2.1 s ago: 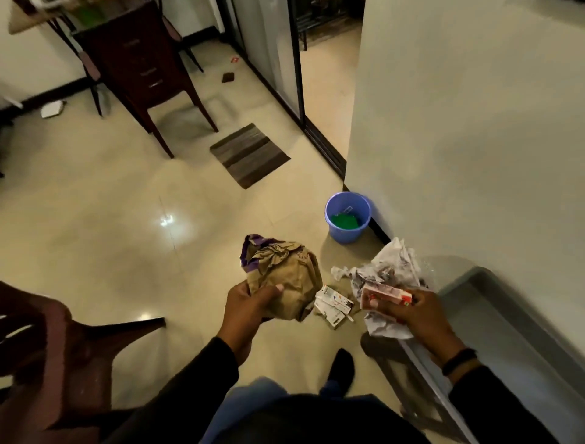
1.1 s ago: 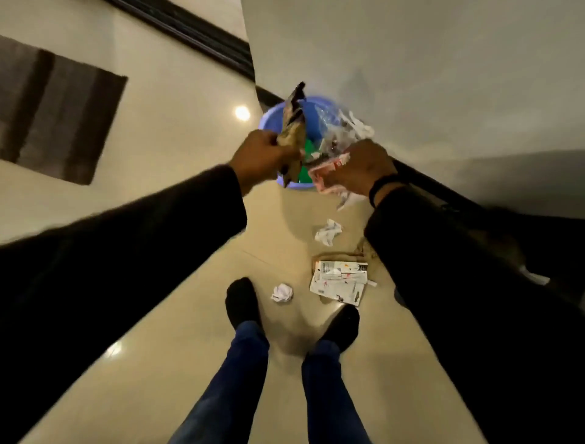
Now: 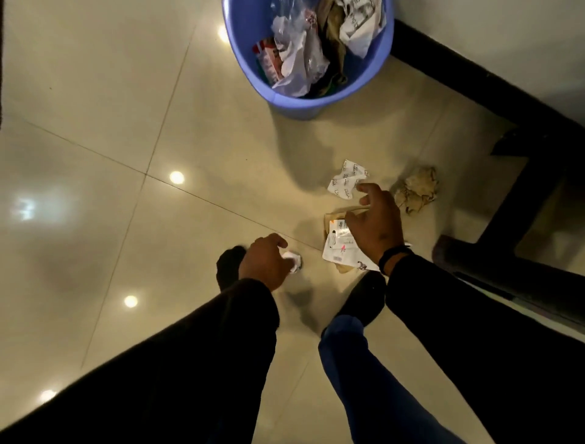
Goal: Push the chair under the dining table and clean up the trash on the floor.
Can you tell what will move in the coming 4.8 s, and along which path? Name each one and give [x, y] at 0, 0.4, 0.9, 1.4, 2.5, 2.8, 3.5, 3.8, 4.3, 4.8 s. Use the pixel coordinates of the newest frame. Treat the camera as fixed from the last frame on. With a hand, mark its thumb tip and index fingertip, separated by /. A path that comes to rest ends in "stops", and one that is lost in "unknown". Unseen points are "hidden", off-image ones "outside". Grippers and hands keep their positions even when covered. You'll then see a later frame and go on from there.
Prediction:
small white paper ball: [292, 262] [292, 208] [289, 45] hidden hidden hidden hidden hidden hidden hidden
crumpled white printed paper: [347, 179] [340, 179] [368, 96] [315, 38] [285, 78] [285, 78] hidden hidden hidden hidden
white printed cardboard packaging: [347, 245] [347, 245] [347, 245] [347, 245] [352, 238] [366, 191] outside outside hidden hidden
crumpled brown paper: [418, 189] [418, 189] [418, 189] hidden [387, 173] [445, 75] [358, 36] [327, 22] hidden hidden
left hand: [295, 258]/[286, 245] [291, 255]/[298, 245] [303, 36]/[284, 6] [313, 63]/[286, 37] [337, 245]/[332, 224] [337, 216]/[326, 186] [296, 18]/outside [312, 37]/[287, 18] outside unknown
right hand: [350, 214]/[358, 188] [331, 201]/[336, 170] [356, 95]/[366, 92] [317, 69]/[323, 13] [375, 188]/[393, 170] [407, 120]/[450, 84] [303, 36]/[309, 23] [290, 85]/[302, 57] [367, 20]/[372, 7] unknown

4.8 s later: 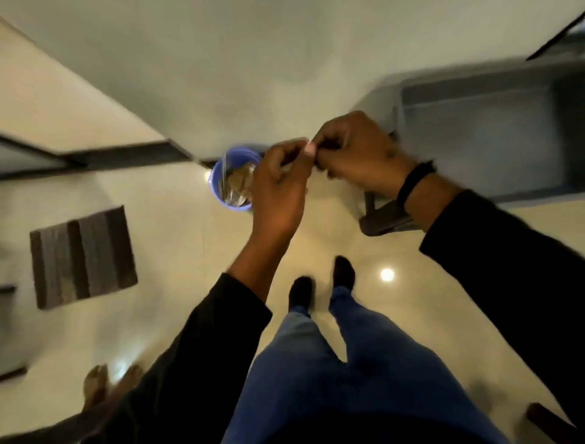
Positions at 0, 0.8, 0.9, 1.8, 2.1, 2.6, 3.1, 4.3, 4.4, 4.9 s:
left hand: [305, 148]/[306, 146] outside outside outside outside outside outside outside outside outside

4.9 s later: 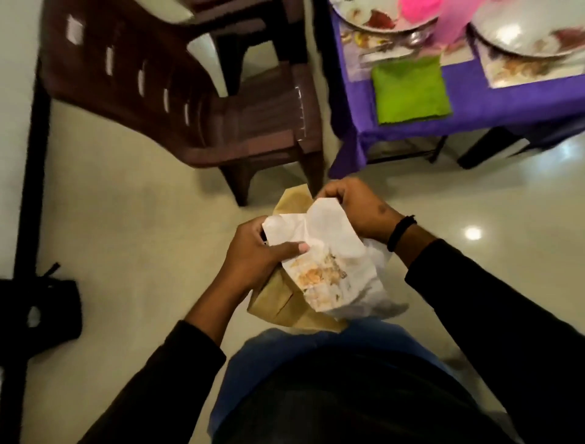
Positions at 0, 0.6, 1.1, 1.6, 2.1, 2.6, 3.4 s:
stained white paper: [327, 258] [506, 202] outside outside outside outside outside
flat brown paper: [285, 295] [450, 194] outside outside outside outside outside
left hand: [307, 240]/[292, 221] [507, 168]/[505, 163] outside outside outside outside outside
right hand: [314, 217]/[315, 216] [526, 191]/[543, 163] outside outside outside outside outside

